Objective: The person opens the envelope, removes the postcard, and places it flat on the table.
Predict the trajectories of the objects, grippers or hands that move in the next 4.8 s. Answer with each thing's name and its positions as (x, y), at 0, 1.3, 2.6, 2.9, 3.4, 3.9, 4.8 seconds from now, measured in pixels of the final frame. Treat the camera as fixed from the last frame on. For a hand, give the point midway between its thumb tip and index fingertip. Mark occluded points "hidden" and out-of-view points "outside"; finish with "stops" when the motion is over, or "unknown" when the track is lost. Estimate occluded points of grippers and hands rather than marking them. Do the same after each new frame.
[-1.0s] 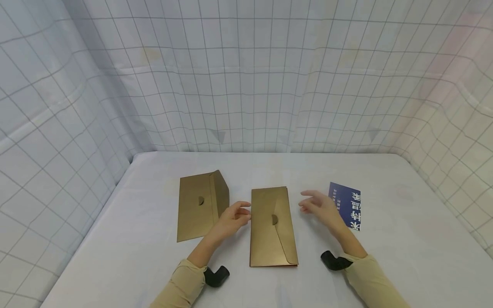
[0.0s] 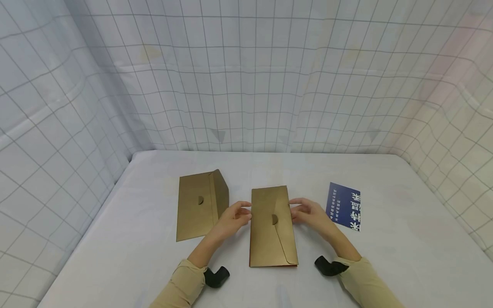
gold envelope: (272, 225) (270, 224) (267, 219) stops
left hand: (244, 211) (245, 211) (253, 211) stops
right hand: (282, 207) (278, 208) (271, 207) (268, 208) (266, 210) (267, 208) (274, 200)

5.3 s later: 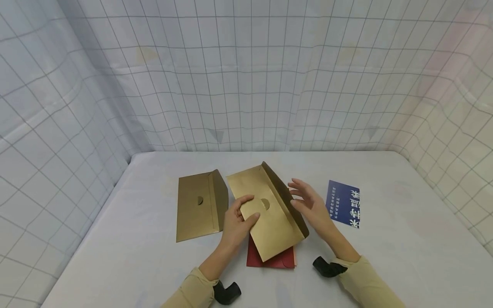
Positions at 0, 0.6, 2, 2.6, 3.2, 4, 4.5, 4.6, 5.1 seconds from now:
gold envelope: (267, 213) (268, 212) (269, 215) (273, 217) (276, 220) stops
left hand: (249, 205) (250, 206) (253, 208) (256, 210) (259, 213) stops
right hand: (283, 190) (287, 188) (283, 197) (278, 198) (272, 205) stops

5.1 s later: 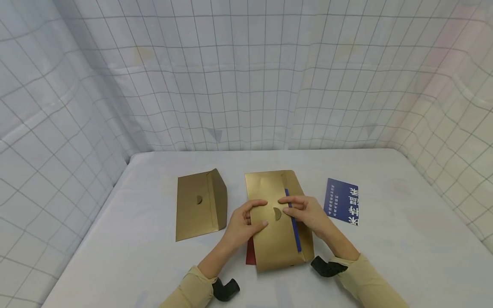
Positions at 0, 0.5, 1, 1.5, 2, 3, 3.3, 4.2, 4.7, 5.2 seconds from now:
gold envelope: (276, 220) (272, 218) (271, 217) (267, 216) (253, 208) (247, 205) (245, 204) (236, 199) (230, 197) (221, 195)
blue postcard with white text: (294, 225) (293, 221) (292, 220) (291, 217) (291, 206) (297, 202) (298, 201) (305, 197) (309, 195) (316, 192)
left hand: (259, 213) (257, 211) (255, 210) (252, 209) (238, 202) (232, 198) (230, 197) (219, 191) (212, 188) (204, 186)
right hand: (273, 206) (275, 203) (276, 203) (279, 201) (291, 190) (298, 187) (300, 187) (307, 184) (312, 182) (317, 180)

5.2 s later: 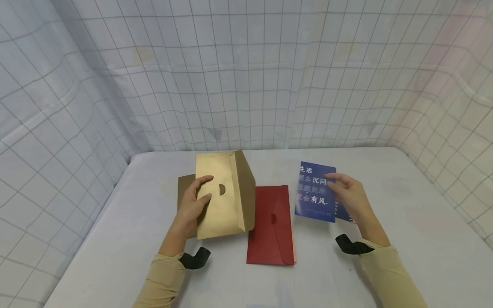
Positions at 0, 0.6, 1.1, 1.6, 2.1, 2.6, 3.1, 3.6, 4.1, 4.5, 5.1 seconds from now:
gold envelope: (221, 195) (210, 194) (205, 193) (193, 192) (189, 194) (189, 197) (191, 200) (192, 201) (195, 203) stops
blue postcard with white text: (317, 192) (323, 190) (329, 189) (331, 189) (335, 189) (337, 191) (342, 193) (345, 197) stops
left hand: (204, 186) (193, 185) (187, 185) (176, 183) (171, 185) (171, 188) (173, 191) (175, 194) stops
right hand: (317, 180) (324, 178) (330, 177) (332, 178) (336, 179) (340, 180) (345, 183) (346, 187) (348, 189) stops

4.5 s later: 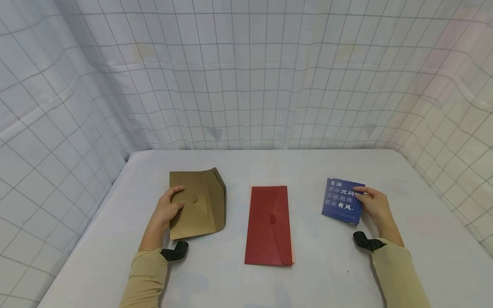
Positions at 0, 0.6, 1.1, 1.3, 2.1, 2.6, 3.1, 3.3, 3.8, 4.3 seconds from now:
left hand: (176, 195) (176, 196) (174, 197) (174, 197) (173, 197) (172, 197) (172, 195) (174, 193) (180, 190) (190, 189)

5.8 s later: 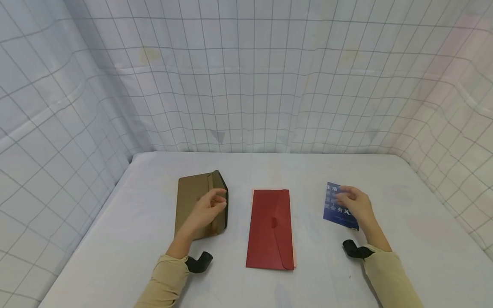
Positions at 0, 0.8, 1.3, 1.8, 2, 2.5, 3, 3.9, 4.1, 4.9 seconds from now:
left hand: (217, 198) (228, 202) (234, 206) (238, 211) (240, 211) (241, 212) (242, 213) (242, 213) (242, 213) (248, 211)
right hand: (330, 190) (324, 190) (319, 191) (311, 194) (307, 196) (299, 200) (289, 205) (281, 211) (278, 213) (274, 211)

